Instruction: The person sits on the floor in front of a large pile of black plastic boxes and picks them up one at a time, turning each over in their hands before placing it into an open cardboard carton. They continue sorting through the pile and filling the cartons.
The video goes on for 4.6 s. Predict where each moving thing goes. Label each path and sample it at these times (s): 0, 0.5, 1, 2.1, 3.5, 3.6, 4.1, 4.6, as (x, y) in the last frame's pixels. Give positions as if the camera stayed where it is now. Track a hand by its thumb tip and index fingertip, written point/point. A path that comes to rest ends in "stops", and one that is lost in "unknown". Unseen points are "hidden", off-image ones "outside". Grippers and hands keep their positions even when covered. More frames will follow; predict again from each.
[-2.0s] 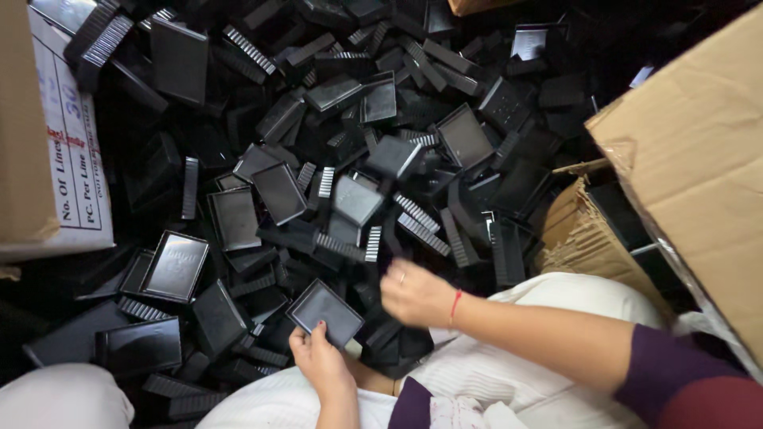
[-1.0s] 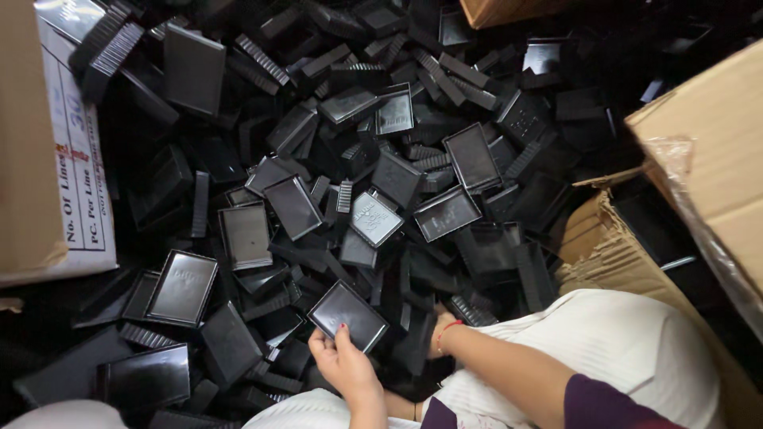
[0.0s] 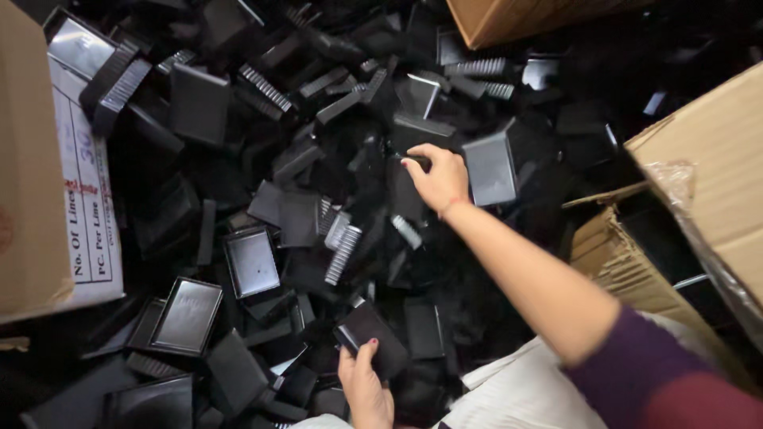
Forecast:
black plastic box half: (371, 338) (393, 353) (394, 361) (464, 412) hidden hidden hidden hidden
black plastic box half: hidden (438, 386) (460, 419) (504, 419) hidden hidden hidden hidden
black ribbed plastic box half: hidden hidden hidden hidden hidden hidden (455, 229) (375, 386)
left hand: (370, 342)/(363, 326) (387, 371)/(366, 329) (408, 385)/(357, 339) outside/(422, 353) (351, 349)/(353, 339) (353, 349)/(353, 338) (365, 355)/(372, 343) (346, 374)/(371, 340)
right hand: (404, 169)/(409, 158) (472, 375)/(450, 349) outside/(433, 367) outside/(507, 408) (482, 240)/(493, 219) (488, 294)/(490, 257) (453, 230)/(454, 224) (444, 265)/(460, 246)

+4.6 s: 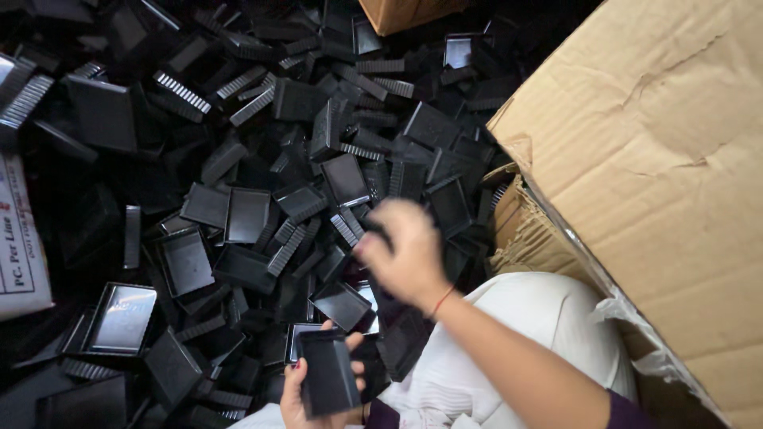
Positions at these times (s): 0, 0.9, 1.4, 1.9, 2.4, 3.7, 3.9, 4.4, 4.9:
black ribbed plastic box half: (327, 372) (334, 356) (325, 348) (281, 373) (288, 373) (305, 354) (299, 356) (289, 368) (292, 374)
left hand: (296, 364)/(322, 329) (320, 353)/(322, 323) (312, 345)/(293, 327) (276, 361)/(245, 362) (280, 361)/(253, 357) (297, 339)/(280, 337) (293, 343)/(274, 343) (277, 357)/(265, 356) (279, 363)/(270, 360)
right hand: (374, 250)/(389, 230) (397, 152)/(395, 157) (378, 135)/(378, 130) (349, 380)/(296, 358) (345, 363)/(331, 352) (401, 192)/(372, 153) (423, 179)/(405, 144) (413, 223)/(401, 207) (384, 243)/(369, 230)

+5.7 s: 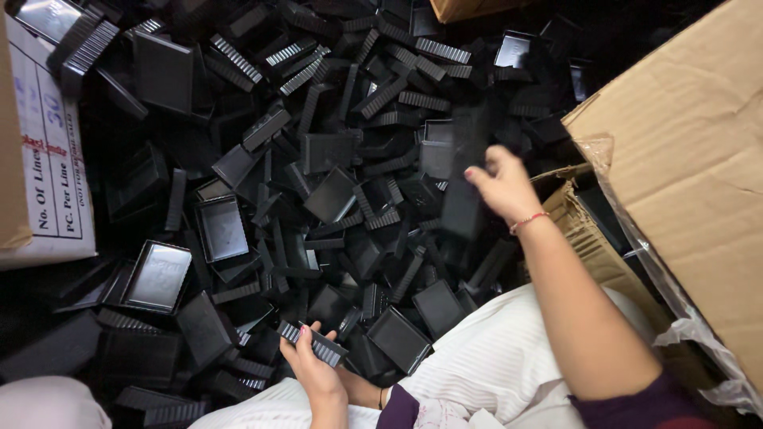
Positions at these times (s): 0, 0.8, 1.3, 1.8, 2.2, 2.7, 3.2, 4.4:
black ribbed plastic box half: (312, 343) (321, 338) (365, 324) (268, 350) (268, 363) hidden hidden hidden
white and brown carton with red print: (36, 155) (36, 155) (36, 155) (36, 155) (36, 155) (36, 155) (24, 209) outside
left hand: (302, 330)/(295, 324) (308, 327)/(297, 318) (42, 245)/(13, 190) (249, 318)/(190, 307) (254, 353)/(230, 354) (312, 320)/(315, 315) (307, 292)/(292, 281) outside
right hand: (465, 169)/(477, 155) (407, 254)/(400, 242) (301, 386)/(270, 373) (256, 339)/(223, 342) (275, 254)/(239, 247) (360, 231)/(345, 206) (268, 390)/(244, 370) unknown

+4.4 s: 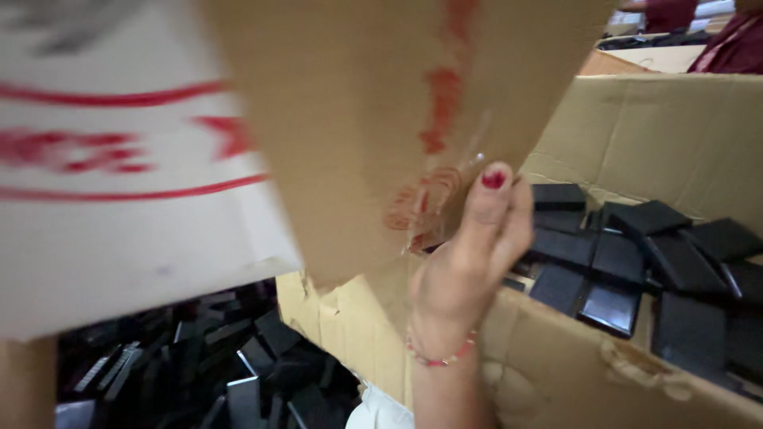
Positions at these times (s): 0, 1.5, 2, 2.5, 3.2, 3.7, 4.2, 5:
white and brown carton with red print: (262, 137) hidden hidden hidden outside outside outside outside

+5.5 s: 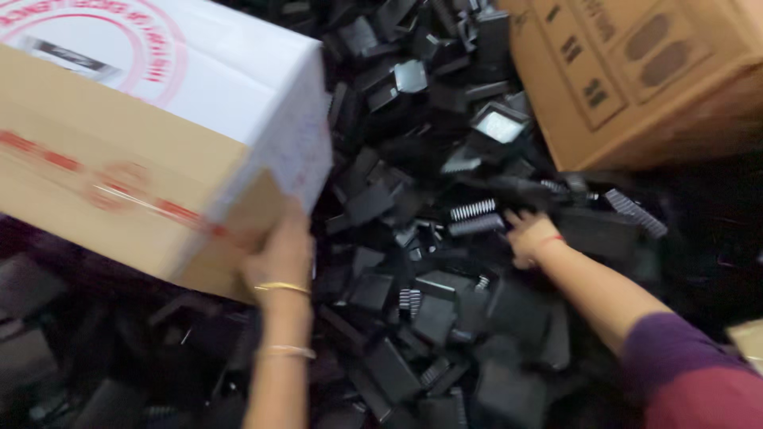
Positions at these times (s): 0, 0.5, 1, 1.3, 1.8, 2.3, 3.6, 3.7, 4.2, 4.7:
black plastic box half: hidden hidden hidden hidden hidden hidden hidden (455, 396) (577, 348) (587, 401)
left hand: (225, 230)/(241, 206) (370, 267)/(340, 241) (440, 285)/(417, 267) (482, 331)/(458, 309) (467, 337)/(460, 335) (400, 235)/(362, 216) (425, 403)/(390, 353) (415, 418)/(374, 375) outside/(427, 423) (552, 399)/(520, 337)
right hand: (522, 262)/(516, 244) (412, 228)/(413, 221) (449, 248)/(458, 225) (474, 269)/(496, 261) (458, 229)/(468, 226) (451, 193)/(451, 173) (484, 393)/(474, 360) (484, 413)/(467, 377) (593, 375)/(555, 333) (618, 404)/(579, 383)

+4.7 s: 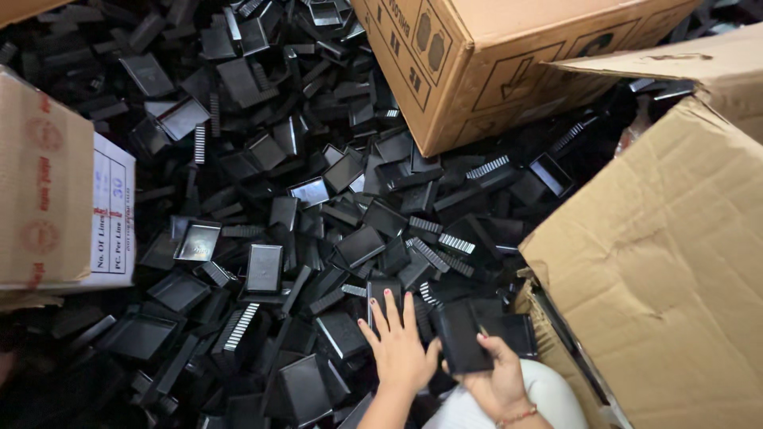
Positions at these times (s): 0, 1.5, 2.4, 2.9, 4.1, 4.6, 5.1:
black plastic box half: (463, 336) (369, 400) (471, 372) hidden hidden hidden hidden
black plastic box half: hidden (344, 386) (439, 367) hidden hidden hidden hidden
black plastic box half: hidden hidden hidden hidden outside outside (360, 392)
black plastic box half: hidden hidden hidden hidden hidden (366, 356) (378, 376)
left hand: (433, 340)/(405, 294) outside/(341, 358) outside/(318, 385) (164, 335)/(177, 308) (242, 406)/(252, 372) (268, 419)/(270, 395) (362, 386)/(341, 349)
right hand: (483, 334)/(458, 324) outside/(370, 387) outside/(467, 382) (397, 334)/(406, 300) (279, 362)/(285, 317) (380, 377)/(363, 348) (384, 383)/(375, 344)

